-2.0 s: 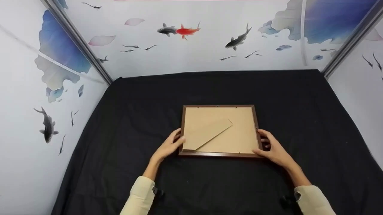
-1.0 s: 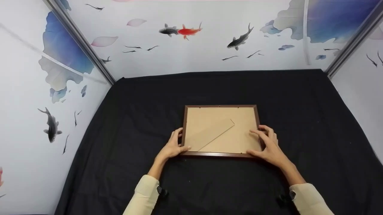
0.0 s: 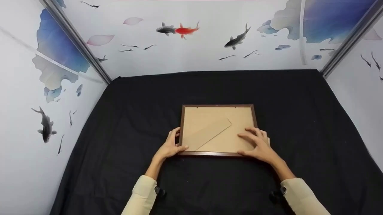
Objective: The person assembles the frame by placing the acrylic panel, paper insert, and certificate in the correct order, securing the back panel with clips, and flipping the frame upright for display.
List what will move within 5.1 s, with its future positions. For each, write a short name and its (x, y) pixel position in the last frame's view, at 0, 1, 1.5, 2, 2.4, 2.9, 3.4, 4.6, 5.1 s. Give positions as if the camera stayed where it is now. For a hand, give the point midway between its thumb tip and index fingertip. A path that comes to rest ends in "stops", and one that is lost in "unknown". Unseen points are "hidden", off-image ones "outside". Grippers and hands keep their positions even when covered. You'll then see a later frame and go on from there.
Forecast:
right hand: (241, 143) (241, 143) (258, 142) (258, 144) (257, 145) (255, 140) (243, 120) (238, 117) (237, 117)

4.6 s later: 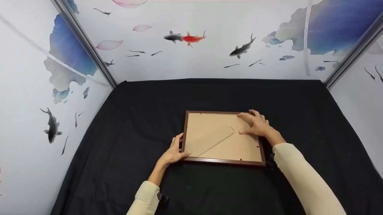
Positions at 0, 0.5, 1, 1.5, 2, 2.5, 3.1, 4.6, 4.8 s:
left hand: (189, 143) (190, 143) (190, 143) (189, 138) (192, 128) (193, 124) (191, 131) (193, 130) (200, 125)
right hand: (241, 124) (241, 125) (245, 125) (257, 136) stops

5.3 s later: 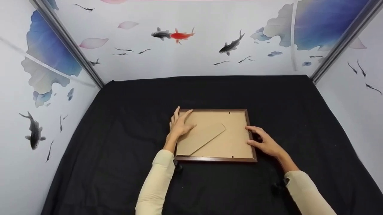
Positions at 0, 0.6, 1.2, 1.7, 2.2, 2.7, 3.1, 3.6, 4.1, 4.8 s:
left hand: (196, 118) (196, 119) (196, 119) (185, 119) (178, 142) (178, 142) (179, 139) (179, 139) (179, 139) (181, 129)
right hand: (250, 135) (250, 135) (250, 135) (249, 135) (204, 145) (192, 147) (193, 146) (191, 145) (186, 147) (185, 145)

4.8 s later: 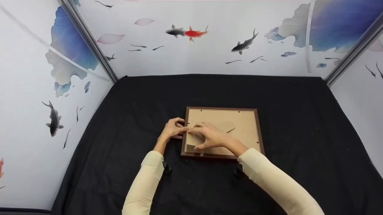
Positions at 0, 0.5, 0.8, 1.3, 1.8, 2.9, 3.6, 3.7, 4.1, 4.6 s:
brown wooden picture frame: (222, 133) (222, 133) (222, 133) (228, 126) (226, 100) (224, 76) (218, 93) (224, 94) (241, 97) (240, 104)
left hand: (190, 125) (190, 125) (190, 125) (193, 117) (194, 91) (239, 98) unknown
right hand: (194, 141) (202, 127) (215, 115) (242, 97) (305, 92) (245, 71) (273, 64) (285, 63) (309, 66) (300, 83)

